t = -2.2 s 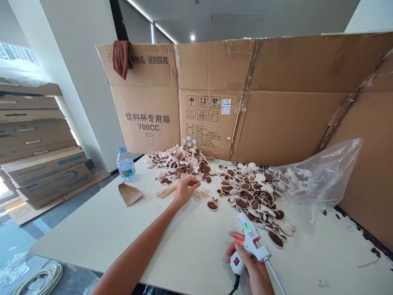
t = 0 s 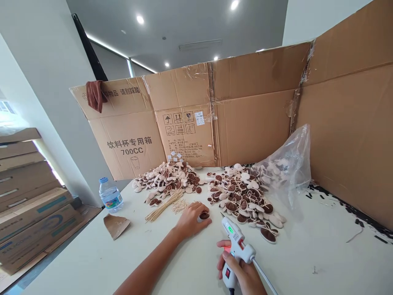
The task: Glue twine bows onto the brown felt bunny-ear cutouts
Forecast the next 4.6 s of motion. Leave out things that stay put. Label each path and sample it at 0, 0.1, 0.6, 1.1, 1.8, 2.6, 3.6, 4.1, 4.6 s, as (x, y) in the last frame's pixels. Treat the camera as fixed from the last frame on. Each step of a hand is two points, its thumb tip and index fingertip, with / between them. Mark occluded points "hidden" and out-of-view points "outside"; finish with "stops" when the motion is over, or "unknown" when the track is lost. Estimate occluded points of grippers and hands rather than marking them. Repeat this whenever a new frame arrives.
left hand: (211, 221)/(209, 215) (211, 220)/(208, 213) (209, 218)/(210, 213) (211, 218)/(211, 216) (216, 193)/(215, 195) (208, 177)/(207, 174) (189, 200)/(189, 193) (187, 197)/(186, 194) (185, 201)/(185, 196)

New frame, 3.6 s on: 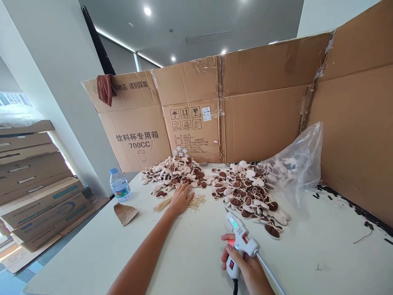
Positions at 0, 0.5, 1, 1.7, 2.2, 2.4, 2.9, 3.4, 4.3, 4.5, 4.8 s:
left hand: (193, 193)/(193, 187) (191, 189)/(191, 188) (190, 193)/(190, 189) (195, 192)/(195, 195) (195, 192)/(193, 196) (194, 189)/(192, 192) (195, 188)/(193, 185) (195, 189)/(197, 185) (199, 191)/(197, 189) stops
right hand: (229, 240)/(223, 238) (229, 241)/(224, 236) (229, 241)/(226, 231) (228, 243)/(224, 234) (229, 242)/(224, 234) (229, 242)/(224, 232) (229, 242)/(226, 231) (229, 242)/(224, 233) (229, 242)/(225, 233) (229, 243)/(225, 233) (229, 243)/(223, 239)

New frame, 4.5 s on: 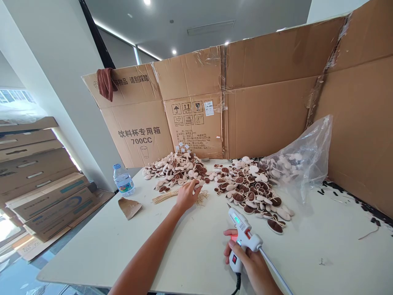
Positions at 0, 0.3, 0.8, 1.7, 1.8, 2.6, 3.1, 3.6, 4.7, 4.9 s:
brown felt bunny-ear cutout: (197, 186) (197, 186) (195, 187) (197, 186) (198, 186) (206, 193) (209, 195) (215, 198) stops
left hand: (201, 187)/(199, 185) (200, 187)/(199, 185) (196, 189)/(197, 185) (199, 186)/(201, 182) (201, 186)/(203, 183) (210, 190)/(208, 190) (213, 191)/(212, 193) (217, 196)/(215, 195) (218, 199)/(217, 196) (218, 200)/(218, 196)
right hand: (231, 237)/(227, 228) (231, 237)/(225, 233) (230, 238)/(225, 235) (230, 239)/(225, 228) (230, 238)/(225, 228) (229, 239)/(222, 235) (230, 239)/(223, 236) (230, 239)/(223, 231) (229, 239)/(223, 236) (229, 240)/(223, 237)

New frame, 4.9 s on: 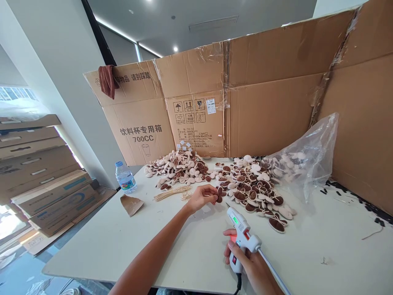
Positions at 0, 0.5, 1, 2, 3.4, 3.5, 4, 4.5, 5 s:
brown felt bunny-ear cutout: (219, 197) (220, 197) (220, 198) (219, 197) (220, 198) (220, 198) (223, 206) (222, 218) (222, 218)

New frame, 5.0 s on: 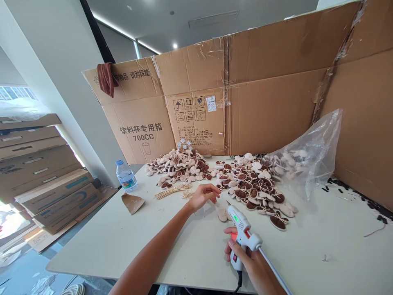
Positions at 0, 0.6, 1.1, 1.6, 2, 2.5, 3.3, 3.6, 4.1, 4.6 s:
brown felt bunny-ear cutout: (223, 216) (223, 216) (223, 216) (224, 214) (223, 208) (223, 203) stops
left hand: (218, 195)/(221, 195) (224, 210)/(224, 205) (227, 223)/(226, 211) (225, 225)/(228, 211) (224, 209)/(228, 206) (222, 209)/(224, 207) (219, 206)/(225, 199) (220, 206)/(226, 202) (220, 206)/(224, 204) (220, 206)/(224, 204)

